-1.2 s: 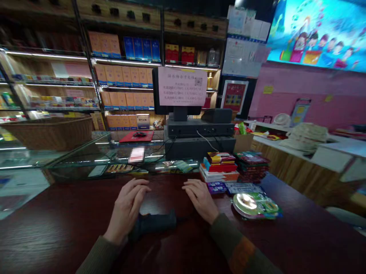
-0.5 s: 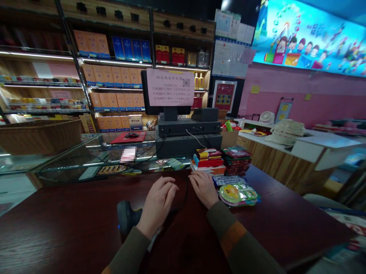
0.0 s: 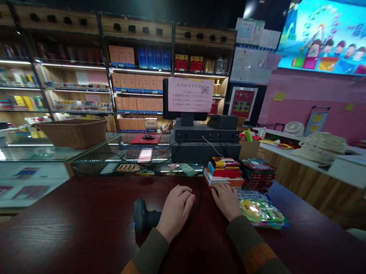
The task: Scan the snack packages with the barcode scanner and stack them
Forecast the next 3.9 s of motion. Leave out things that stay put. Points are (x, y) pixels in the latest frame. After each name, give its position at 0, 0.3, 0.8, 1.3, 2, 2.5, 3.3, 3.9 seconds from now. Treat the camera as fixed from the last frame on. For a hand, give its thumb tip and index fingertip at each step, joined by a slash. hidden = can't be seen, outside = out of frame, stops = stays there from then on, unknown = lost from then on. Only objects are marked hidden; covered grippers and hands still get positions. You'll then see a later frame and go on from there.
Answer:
left hand: (191, 196)/(195, 201) (190, 197)/(193, 202) (191, 198)/(194, 203) (192, 198)/(195, 205) (191, 198)/(194, 205) (194, 197)/(197, 201) (205, 197)/(206, 190) (212, 188)/(212, 178)
right hand: (214, 188)/(211, 187) (212, 190)/(211, 188) (212, 193)/(213, 190) (213, 197)/(213, 192) (212, 197)/(214, 197) (212, 189)/(213, 188) (223, 182)/(221, 178) (229, 180)/(232, 173)

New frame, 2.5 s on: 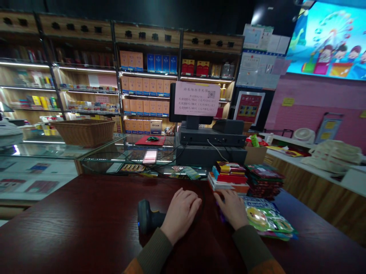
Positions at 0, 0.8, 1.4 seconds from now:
left hand: (199, 200)/(201, 205) (210, 201)/(210, 194) (217, 192)/(216, 183)
right hand: (217, 194)/(217, 192) (228, 187)/(226, 183) (234, 185)/(237, 179)

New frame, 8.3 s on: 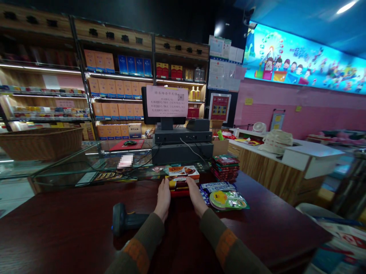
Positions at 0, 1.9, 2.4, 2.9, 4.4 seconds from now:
white and orange Dove chocolate box: (182, 171) (184, 170) (179, 165) (147, 166) (138, 174)
right hand: (188, 177)/(184, 176) (197, 165)/(193, 167) (193, 159)/(191, 158) (166, 167)/(164, 164) (152, 180)/(155, 173)

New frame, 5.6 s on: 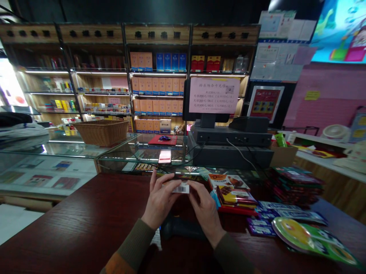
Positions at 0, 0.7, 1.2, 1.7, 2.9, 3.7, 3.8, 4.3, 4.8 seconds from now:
black barcode scanner: (178, 228) (178, 228) (178, 228) (174, 225) (179, 213) (174, 224) (172, 227) (172, 232) (171, 233)
white and orange Dove chocolate box: (180, 185) (181, 184) (172, 180) (160, 175) (155, 174) stops
left hand: (179, 190)/(181, 183) (168, 188)/(172, 181) (160, 183)/(164, 177) (150, 182)/(153, 176) stops
right hand: (192, 192)/(186, 184) (197, 190)/(192, 183) (190, 202)/(187, 190) (181, 239)/(179, 213) (188, 228)/(183, 210) (183, 239)/(178, 214) (183, 242)/(176, 218) (182, 250)/(175, 223) (179, 252)/(175, 222)

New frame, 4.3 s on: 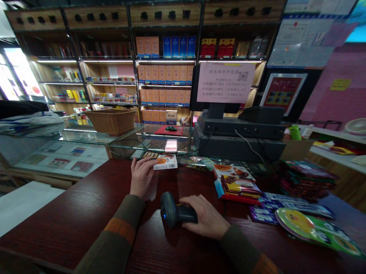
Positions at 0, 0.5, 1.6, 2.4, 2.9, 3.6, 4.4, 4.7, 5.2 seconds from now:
white and orange Dove chocolate box: (162, 161) (164, 162) (177, 168) (173, 163) (162, 170) (153, 170) stops
left hand: (155, 168)/(157, 164) (155, 168)/(158, 163) (161, 170)/(163, 164) (151, 163)/(153, 159) (143, 166)/(146, 170) (137, 171)/(140, 167) stops
right hand: (186, 228)/(180, 205) (183, 229)/(180, 204) (198, 165)/(196, 163) (192, 165)/(192, 165) (177, 169)/(177, 171) (164, 172)/(164, 177) (164, 174)/(164, 180) stops

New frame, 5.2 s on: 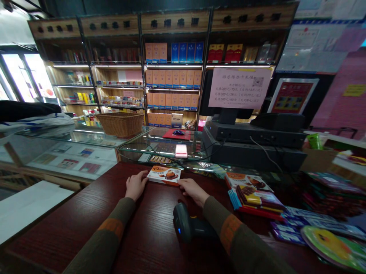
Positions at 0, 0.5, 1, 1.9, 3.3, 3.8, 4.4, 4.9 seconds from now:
white and orange Dove chocolate box: (247, 182) (247, 182) (247, 182) (247, 182) (255, 179) (252, 174) (218, 164) (201, 172)
left hand: (146, 178)/(147, 172) (146, 178)/(146, 171) (155, 173)/(155, 168) (202, 172)/(202, 167) (242, 168)/(236, 173) (234, 161)/(226, 171) (193, 159)/(193, 156) (182, 169)/(179, 160)
right hand: (176, 182)/(175, 187) (180, 181)/(179, 186) (191, 180)/(187, 176) (248, 173)/(242, 166) (270, 176)/(262, 179) (275, 169)/(264, 172) (240, 167)/(233, 162) (221, 179)/(219, 175)

